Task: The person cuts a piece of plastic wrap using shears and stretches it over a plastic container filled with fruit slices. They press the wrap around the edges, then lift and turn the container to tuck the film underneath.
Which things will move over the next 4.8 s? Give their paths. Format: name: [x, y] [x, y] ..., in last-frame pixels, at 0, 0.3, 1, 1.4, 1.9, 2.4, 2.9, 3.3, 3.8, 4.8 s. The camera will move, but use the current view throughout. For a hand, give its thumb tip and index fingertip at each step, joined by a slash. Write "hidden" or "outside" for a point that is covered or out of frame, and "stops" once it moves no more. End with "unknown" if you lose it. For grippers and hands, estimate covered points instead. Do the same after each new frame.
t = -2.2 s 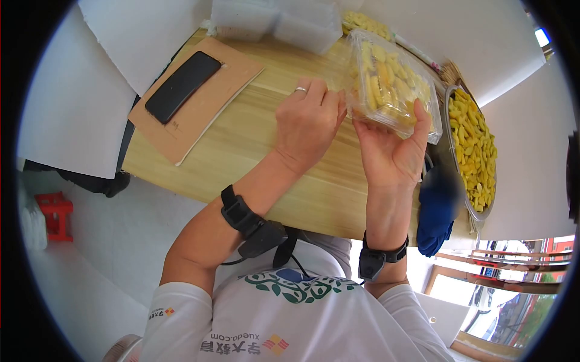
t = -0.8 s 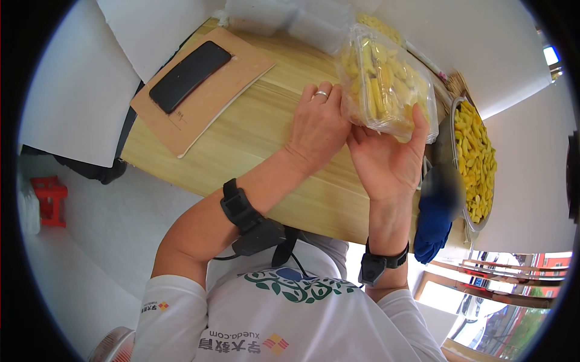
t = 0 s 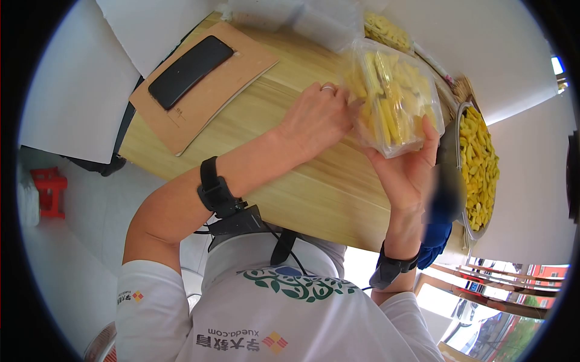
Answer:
clear plastic container of fruit slices: [391, 98] [397, 105] [413, 121] [402, 123] [387, 123] [388, 135] [384, 133] [395, 120] [402, 113] [404, 124]
sheet of clear plastic wrap: [389, 99] [395, 106] [411, 122] [398, 124] [384, 123] [385, 135] [381, 133] [393, 120] [397, 109] [397, 119]
left hand: [342, 122]/[341, 115] [324, 121]/[338, 106] [353, 114]/[359, 106] [360, 108]/[363, 103] [358, 99]/[352, 91] [361, 116]/[364, 104] [357, 99]/[356, 99] [341, 68]/[347, 54] [365, 102]/[365, 76] [365, 126]/[355, 114]
right hand: [434, 118]/[401, 97] [441, 118]/[410, 96] [453, 129]/[415, 104] [447, 130]/[410, 108] [429, 133]/[391, 111] [429, 145]/[397, 125] [427, 140]/[395, 122] [432, 130]/[402, 111] [435, 125]/[406, 104] [429, 139]/[408, 120]

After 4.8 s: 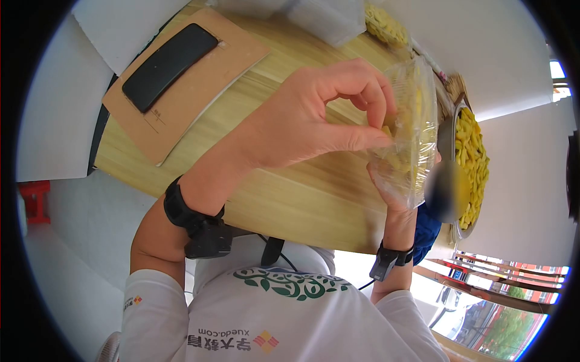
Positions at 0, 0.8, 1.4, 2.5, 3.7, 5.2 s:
clear plastic container of fruit slices: [408, 131] [401, 133] [394, 136] [371, 106] [367, 94] [359, 97]
sheet of clear plastic wrap: [406, 131] [400, 134] [392, 136] [371, 106] [367, 94] [359, 97]
left hand: [378, 143]/[370, 132] [375, 136]/[378, 125] [357, 62]/[365, 60] [321, 64]/[343, 63] [322, 59]/[347, 61] [321, 59]/[353, 61]
right hand: [434, 150]/[411, 127] [433, 144]/[403, 121] [432, 154]/[402, 127] [413, 127]/[385, 102] [406, 115]/[373, 98] [399, 89]/[390, 69]

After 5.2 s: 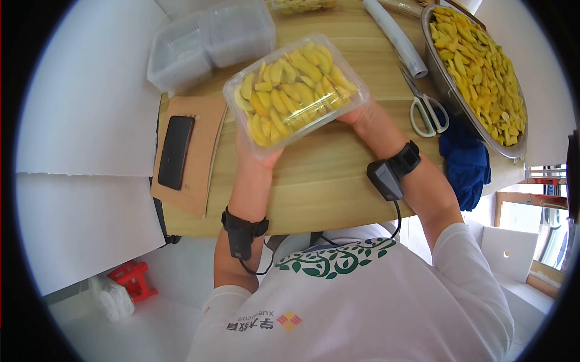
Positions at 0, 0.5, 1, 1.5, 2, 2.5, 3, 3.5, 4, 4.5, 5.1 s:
clear plastic container of fruit slices: [295, 94] [296, 84] [286, 84] [314, 88] [342, 96] [336, 112] [330, 97] [368, 61] [336, 68] [316, 82] [313, 91]
sheet of clear plastic wrap: [295, 94] [296, 84] [286, 84] [314, 88] [342, 96] [336, 112] [330, 97] [368, 61] [336, 68] [316, 82] [313, 91]
left hand: [242, 97]/[269, 74] [247, 99]/[271, 68] [239, 101]/[264, 74] [266, 98]/[291, 74] [290, 93]/[301, 82] [301, 65]/[328, 65] [301, 75]/[320, 74] [258, 92]/[271, 87] [280, 93]/[294, 73] [259, 97]/[281, 74] [257, 104]/[280, 84]
right hand: [331, 55]/[304, 50] [354, 63]/[322, 46] [344, 67]/[314, 56] [353, 65]/[321, 51] [376, 76]/[344, 66] [364, 82]/[327, 81] [364, 69]/[327, 65] [388, 40]/[355, 28] [377, 49]/[342, 36] [362, 55]/[330, 44] [357, 66]/[325, 55]

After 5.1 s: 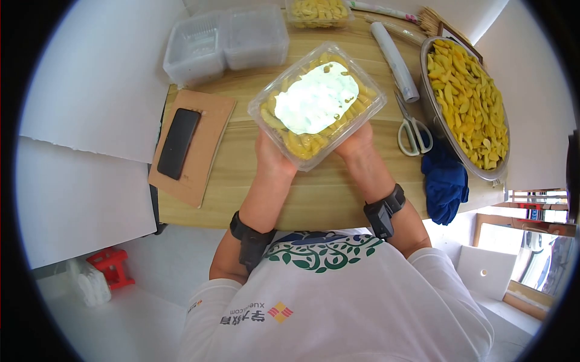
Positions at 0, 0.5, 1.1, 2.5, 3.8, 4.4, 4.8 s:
clear plastic container of fruit slices: [317, 105] [306, 116] [308, 129] [336, 95] [321, 113] [323, 118] [329, 119]
sheet of clear plastic wrap: [317, 105] [306, 116] [308, 129] [336, 95] [321, 113] [323, 118] [329, 119]
left hand: [266, 110]/[288, 94] [263, 111]/[289, 101] [269, 117]/[291, 113] [252, 100]/[271, 91] [264, 92]/[286, 80] [276, 102]/[300, 88] [270, 101]/[259, 70]
right hand: [359, 88]/[332, 74] [348, 102]/[333, 97] [369, 99]/[333, 117] [394, 90]/[352, 86] [384, 101]/[347, 97] unknown

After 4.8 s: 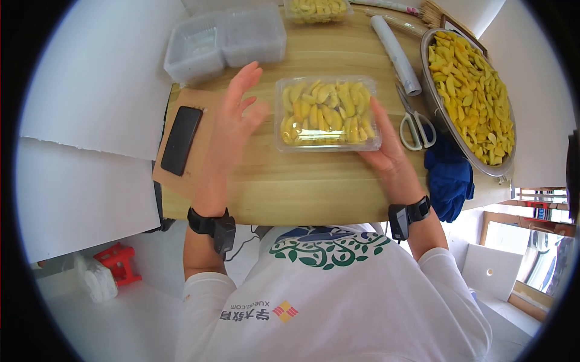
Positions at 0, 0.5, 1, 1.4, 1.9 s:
left hand: [262, 96]/[253, 66] [329, 120]/[319, 75] [312, 93]/[311, 82] [257, 82]/[269, 75] [261, 108]/[278, 110]
right hand: [378, 99]/[351, 94] [362, 99]/[339, 98] stops

